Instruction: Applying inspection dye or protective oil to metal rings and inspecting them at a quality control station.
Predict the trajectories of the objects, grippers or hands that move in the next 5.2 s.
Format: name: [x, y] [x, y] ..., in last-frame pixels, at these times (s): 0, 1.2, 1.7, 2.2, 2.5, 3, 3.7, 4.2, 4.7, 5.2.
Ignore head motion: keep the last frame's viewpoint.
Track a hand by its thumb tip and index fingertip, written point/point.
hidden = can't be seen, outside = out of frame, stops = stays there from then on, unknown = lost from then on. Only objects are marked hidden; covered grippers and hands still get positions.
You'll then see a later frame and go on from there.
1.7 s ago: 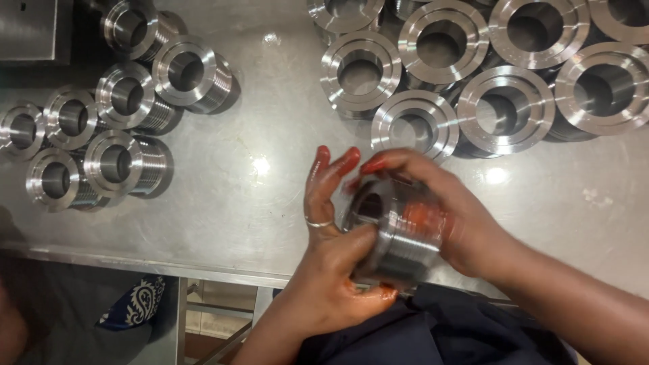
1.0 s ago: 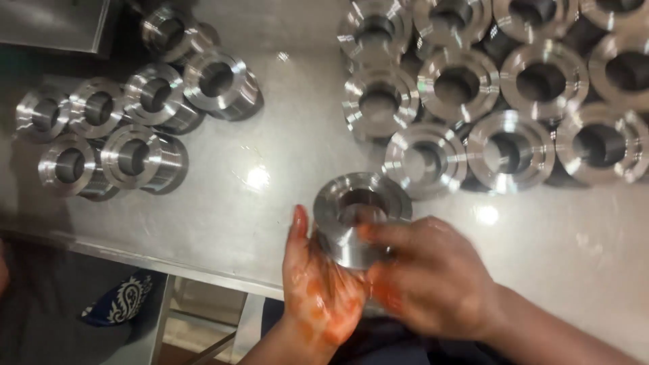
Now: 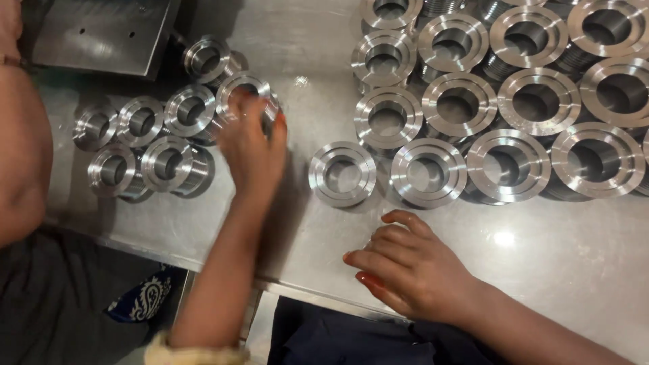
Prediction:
grooved steel ring: [246, 101] [392, 241] [344, 220] [371, 251] [452, 254] [494, 226] stops
grooved steel ring: [174, 165] [174, 165] [174, 165] [174, 165] [174, 165] [234, 204] [420, 269] [409, 249] [393, 257] [408, 235]
left hand: [284, 118]/[267, 106] [406, 297]/[406, 251] [296, 216]/[331, 195] [333, 227]/[378, 215] [249, 190]/[232, 166] [241, 217]/[235, 200] [423, 323]/[428, 282] [417, 318]/[404, 212] [345, 224]/[384, 201] [266, 197]/[251, 182]
right hand: [361, 280]/[349, 255] [365, 286]/[382, 203] [377, 259]/[383, 222] [382, 328]/[379, 276] [450, 308]/[454, 280] [456, 290]/[479, 252] [446, 246]/[405, 203] [428, 273]/[414, 191] [405, 330]/[409, 267] [422, 278]/[414, 259]

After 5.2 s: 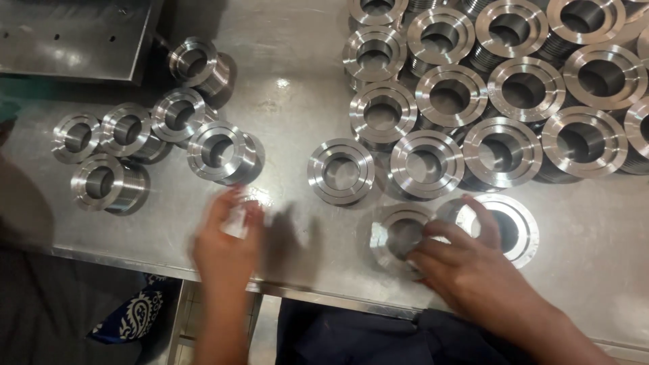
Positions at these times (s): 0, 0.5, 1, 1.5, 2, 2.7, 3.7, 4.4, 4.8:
grooved steel ring: [406, 239] [405, 218] stops
grooved steel ring: [222, 152] [236, 162] [327, 244] [417, 271] [421, 274] [381, 251] [578, 249] [589, 224] [589, 224]
grooved steel ring: [184, 117] [184, 117] [184, 117] [184, 117] [184, 117] [184, 117] [184, 117] [196, 125] [321, 241]
left hand: [259, 206]/[243, 191] [258, 187]/[235, 175] [352, 294]/[326, 224] [413, 325]/[416, 281] [417, 331]/[419, 291] [318, 249]/[367, 228] [420, 286]/[390, 186] [221, 140]/[193, 132] [335, 282]/[318, 242]
right hand: [421, 283]/[411, 264] [453, 273]/[462, 262] [425, 309]/[455, 183] [439, 228]/[382, 223] [446, 234]/[388, 225] [407, 303]/[432, 255] [555, 276]/[573, 258] [494, 256]/[508, 223] [431, 301]/[468, 189]

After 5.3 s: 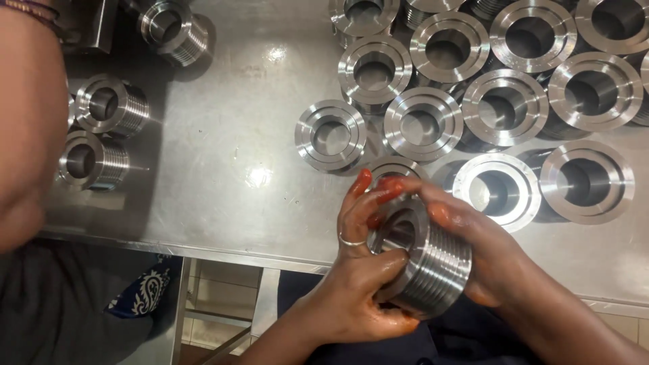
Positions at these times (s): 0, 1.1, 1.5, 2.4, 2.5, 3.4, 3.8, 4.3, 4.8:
grooved steel ring: [421, 257] [401, 259] [417, 259] [525, 203] [531, 204] [528, 205] [523, 200] [510, 198] outside
left hand: [425, 314]/[419, 273] [336, 219]/[388, 189] [353, 218]/[410, 203] [455, 222]/[447, 186] [462, 226]/[456, 190] [458, 233]/[450, 195] [445, 240]/[427, 192] [440, 226]/[425, 183] [285, 119]/[260, 83]
right hand: [443, 207]/[389, 189] [411, 323]/[429, 250] [412, 286]/[407, 270] [491, 246]/[493, 239] [488, 253]/[492, 243] [484, 270]/[489, 240] [494, 317]/[475, 205] [528, 271]/[541, 263] [587, 228]/[619, 203]

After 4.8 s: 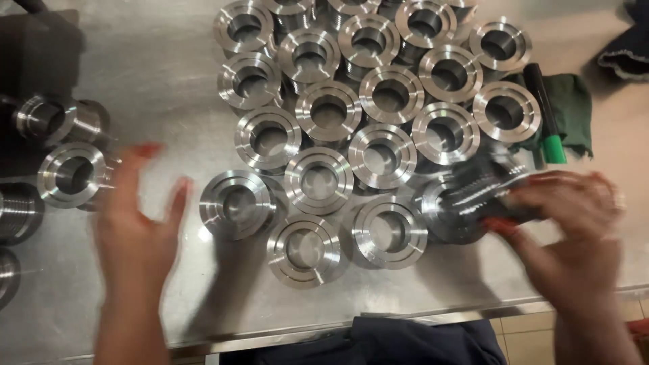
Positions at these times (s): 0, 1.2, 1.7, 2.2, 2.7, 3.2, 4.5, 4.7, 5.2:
grooved steel ring: [502, 191] hidden hidden hidden hidden hidden [524, 189] stops
grooved steel ring: [76, 175] [244, 303] [332, 322] [333, 314] [336, 316] [264, 315] [238, 300] [251, 288] [251, 288]
grooved steel ring: [56, 120] [56, 120] [56, 120] [56, 120] [56, 120] [56, 120] [56, 120] [56, 120] [144, 159]
left hand: [199, 183]/[168, 152] [311, 334]/[267, 261] outside/[362, 323] [362, 352]/[362, 297] [375, 356]/[358, 295] [220, 283]/[274, 241] [237, 266]/[239, 247] [196, 229]/[194, 219] [176, 166]/[147, 169]
right hand: [482, 236]/[501, 208] [339, 346]/[342, 228] [359, 272]/[320, 268] [368, 263]/[322, 250] [377, 248]/[325, 247] [336, 317]/[331, 320] [309, 355]/[311, 348] [311, 344]/[311, 338] [314, 311]/[314, 305]

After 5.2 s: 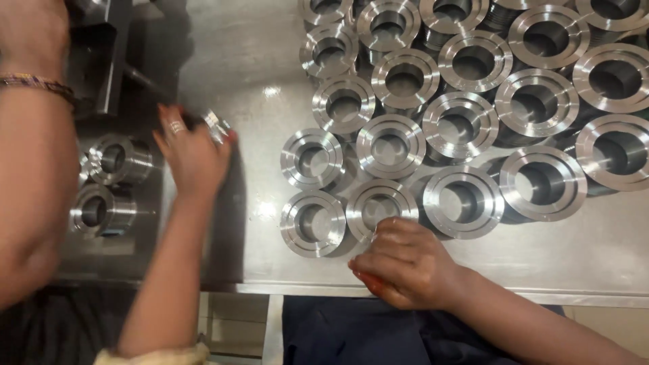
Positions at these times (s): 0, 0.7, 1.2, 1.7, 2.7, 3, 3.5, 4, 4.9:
grooved steel ring: [206, 127] [362, 239] [381, 251] [385, 256] [337, 250] [348, 263] [243, 113] [277, 103] [272, 124]
grooved steel ring: hidden hidden hidden [174, 157] [174, 157] [174, 157] [174, 157] [174, 157] [351, 247]
left hand: [232, 137]/[208, 139] [402, 287]/[390, 241] [401, 306]/[403, 257] [411, 315]/[407, 273] [299, 238]/[342, 211] [334, 261]/[352, 193] [223, 106]/[224, 101] [253, 105]/[238, 84] [405, 298]/[383, 230]
right hand: [356, 266]/[356, 260] [362, 293]/[385, 187] [414, 216]/[371, 198] [421, 212]/[371, 207] [389, 312]/[394, 285] [418, 350]/[378, 257] [371, 290]/[368, 261] [360, 294]/[359, 273] [354, 312]/[371, 210]

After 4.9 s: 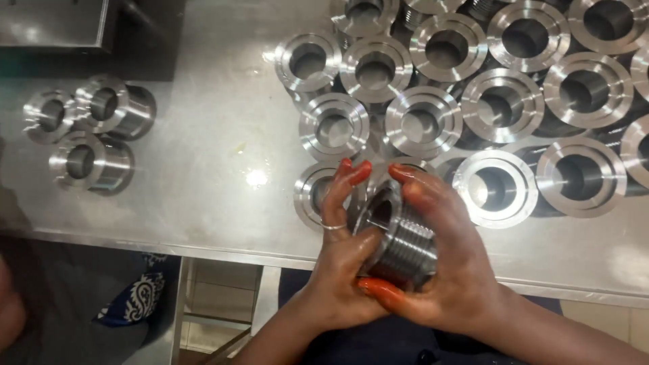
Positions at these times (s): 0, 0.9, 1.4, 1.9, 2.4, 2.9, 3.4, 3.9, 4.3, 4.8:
grooved steel ring: [398, 235] [426, 255] [399, 230] [328, 260] [266, 98] [258, 63] [273, 42] [263, 26] stops
left hand: [417, 290]/[404, 216] [423, 305]/[411, 275] [384, 285]/[377, 181] [269, 201]/[328, 156] [239, 100]/[243, 97] [238, 71]/[238, 49] [258, 66]/[250, 49] [246, 101]/[234, 78] outside outside
right hand: [364, 298]/[403, 193] [452, 217]/[389, 198] [418, 242]/[398, 157] [412, 298]/[416, 207] [408, 220]/[411, 199] [385, 194]/[381, 188] [385, 192]/[392, 188] [386, 181]/[389, 179] [388, 177]/[386, 174] [395, 177]/[391, 168]

